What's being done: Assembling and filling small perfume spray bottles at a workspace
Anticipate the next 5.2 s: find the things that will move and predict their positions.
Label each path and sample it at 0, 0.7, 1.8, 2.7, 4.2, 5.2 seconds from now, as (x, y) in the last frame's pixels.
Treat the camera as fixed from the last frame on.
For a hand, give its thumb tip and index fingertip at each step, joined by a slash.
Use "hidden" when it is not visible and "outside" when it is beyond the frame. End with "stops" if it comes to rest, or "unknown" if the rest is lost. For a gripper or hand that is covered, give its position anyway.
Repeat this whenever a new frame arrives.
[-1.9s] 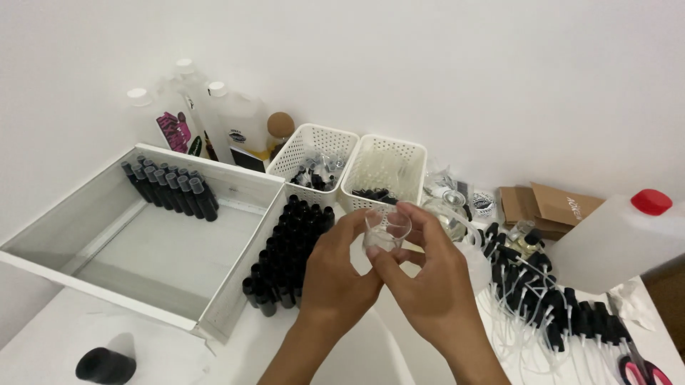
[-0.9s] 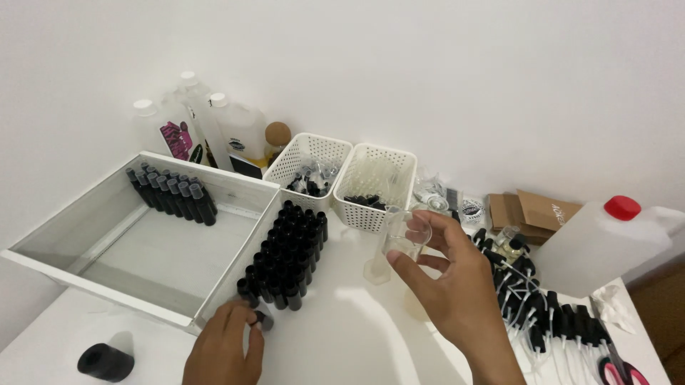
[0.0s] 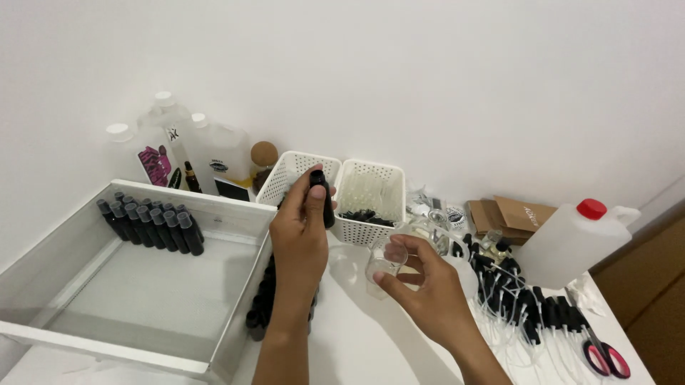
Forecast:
small clear glass beaker: (385, 263) (387, 258) (388, 169) (375, 170) stops
small black perfume bottle: (321, 197) (341, 191) (358, 193) (355, 197) stops
left hand: (317, 187)/(322, 169) (341, 203)/(339, 168) (362, 202)/(359, 178) (360, 206)/(357, 186) stops
right hand: (378, 275)/(390, 242) (380, 274)/(390, 240) (392, 187)/(391, 150) (391, 182)/(375, 150) (389, 182)/(371, 151) (389, 182)/(367, 153)

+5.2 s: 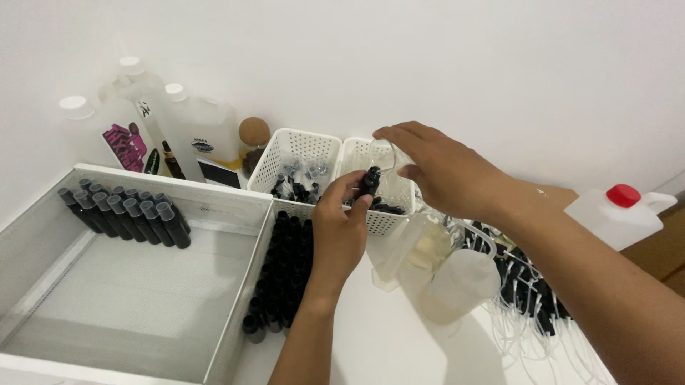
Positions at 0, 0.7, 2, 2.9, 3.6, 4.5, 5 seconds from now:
small clear glass beaker: (385, 156) (380, 155) (357, 154) (421, 351) (414, 371) hidden hidden
small black perfume bottle: (365, 188) (364, 187) (361, 191) (367, 181) (341, 178) (355, 179) (358, 181)
left hand: (368, 198)/(364, 173) (364, 195)/(362, 172) (357, 200)/(362, 177) (367, 194)/(363, 169) (342, 190)/(333, 166) (354, 192)/(351, 164) (357, 195)/(355, 167)
right hand: (405, 169)/(379, 134) (402, 168)/(376, 136) (399, 164)/(358, 154) (415, 378)/(427, 333) (556, 307)/(542, 310) (496, 255)/(498, 250) (564, 174)/(584, 146)

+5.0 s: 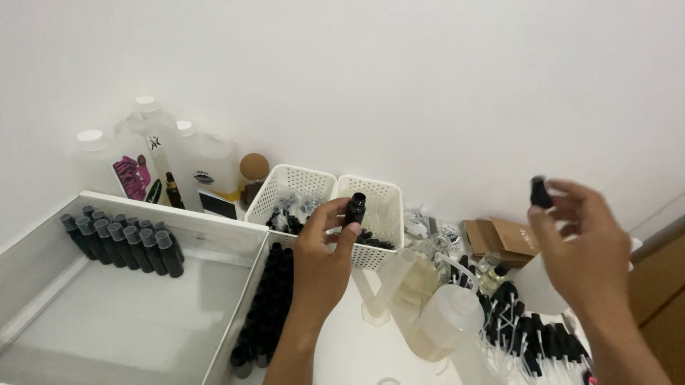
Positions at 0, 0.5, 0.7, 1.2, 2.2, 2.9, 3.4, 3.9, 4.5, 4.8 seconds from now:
small black perfume bottle: (353, 215) (361, 218) (363, 220) (362, 224) (342, 229) (341, 234) (356, 223) (366, 229) (356, 227) (372, 227)
black spray pump with dip tube: (541, 194) (492, 224) (469, 222) (415, 199) (367, 207) (371, 204) (373, 201) (377, 202) (372, 207) (386, 207)
left hand: (353, 227)/(351, 202) (361, 231)/(362, 206) (364, 233)/(364, 207) (361, 227)/(369, 207) (353, 216)/(361, 209) (352, 217)/(359, 208) (360, 224)/(377, 213) (371, 237)/(381, 222) (363, 226)/(355, 213) (381, 238)/(380, 218)
right hand: (538, 214)/(554, 190) (465, 228)/(500, 214) (445, 227)/(477, 212) (410, 202)/(403, 194) (357, 192)/(364, 200) (360, 206)/(375, 214) (368, 209)/(369, 211) (371, 209)/(356, 217) (357, 215)/(346, 215) (389, 222)/(366, 200)

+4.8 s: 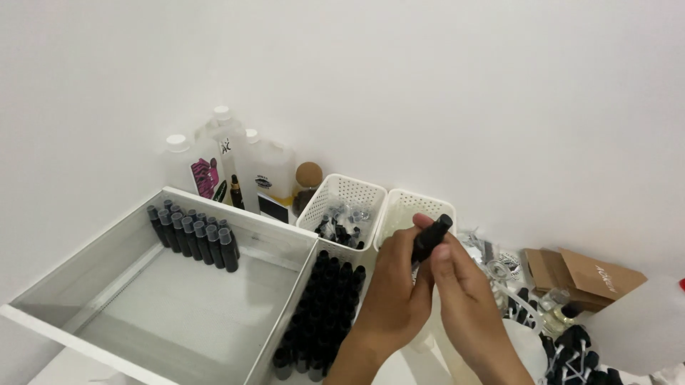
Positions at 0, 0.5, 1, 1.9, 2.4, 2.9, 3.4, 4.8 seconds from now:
small black perfume bottle: (423, 247) (469, 269) (499, 259) (491, 253) (465, 261) (449, 275) (465, 314) (243, 246)
black spray pump with dip tube: (439, 228) (428, 225) (428, 210) (429, 208) (416, 215) (405, 229) hidden hidden
small clear plastic cap: hidden hidden hidden hidden (460, 203) (451, 235) hidden hidden
left hand: (431, 260)/(431, 238) (431, 242)/(419, 211) (329, 215)/(332, 209) (323, 216)/(325, 210) (452, 213)/(452, 191) (444, 242)/(441, 218) (486, 304)/(487, 284) (232, 225)/(240, 223)
right hand: (441, 245)/(418, 218) (482, 253)/(462, 226) (498, 272)/(507, 245) (492, 267)/(497, 238) (465, 274)/(471, 244) (448, 288)/(454, 257) (487, 272)/(442, 276) (561, 289)/(498, 268)

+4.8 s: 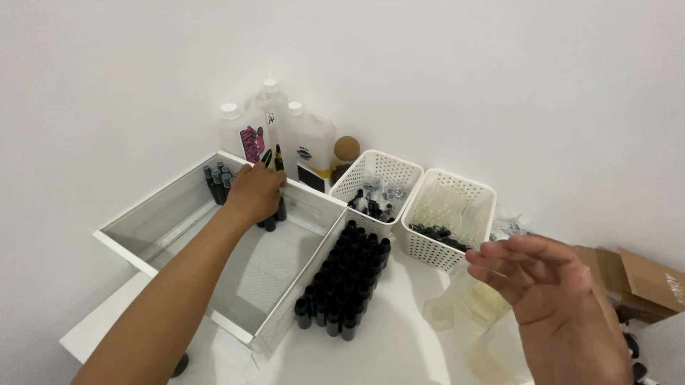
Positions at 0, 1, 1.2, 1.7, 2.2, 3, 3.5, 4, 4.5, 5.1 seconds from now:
clear glass bottle of yellowish perfume oil: (487, 301) (487, 301) (487, 301) (487, 301) (487, 301) (487, 301) (487, 301) (481, 282) (546, 269) (529, 270)
left hand: (272, 190)/(280, 189) (273, 193)/(282, 184) (274, 194)/(283, 185) (271, 192)/(284, 188) (269, 191)/(279, 189) (444, 325)/(437, 295) (440, 314)/(435, 300) stops
right hand: (576, 271)/(513, 245) (599, 267)/(531, 242) (598, 268)/(532, 242) (584, 267)/(523, 241) (592, 267)/(530, 242) outside (557, 283)/(554, 264) (497, 302)/(498, 253) (581, 269)/(635, 242) (529, 295)/(542, 237)

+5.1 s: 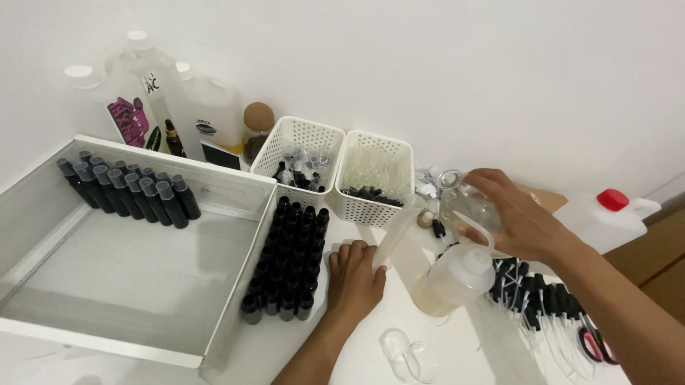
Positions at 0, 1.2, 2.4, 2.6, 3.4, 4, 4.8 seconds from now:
right hand: (459, 232)/(461, 180) (462, 235)/(438, 194) stops

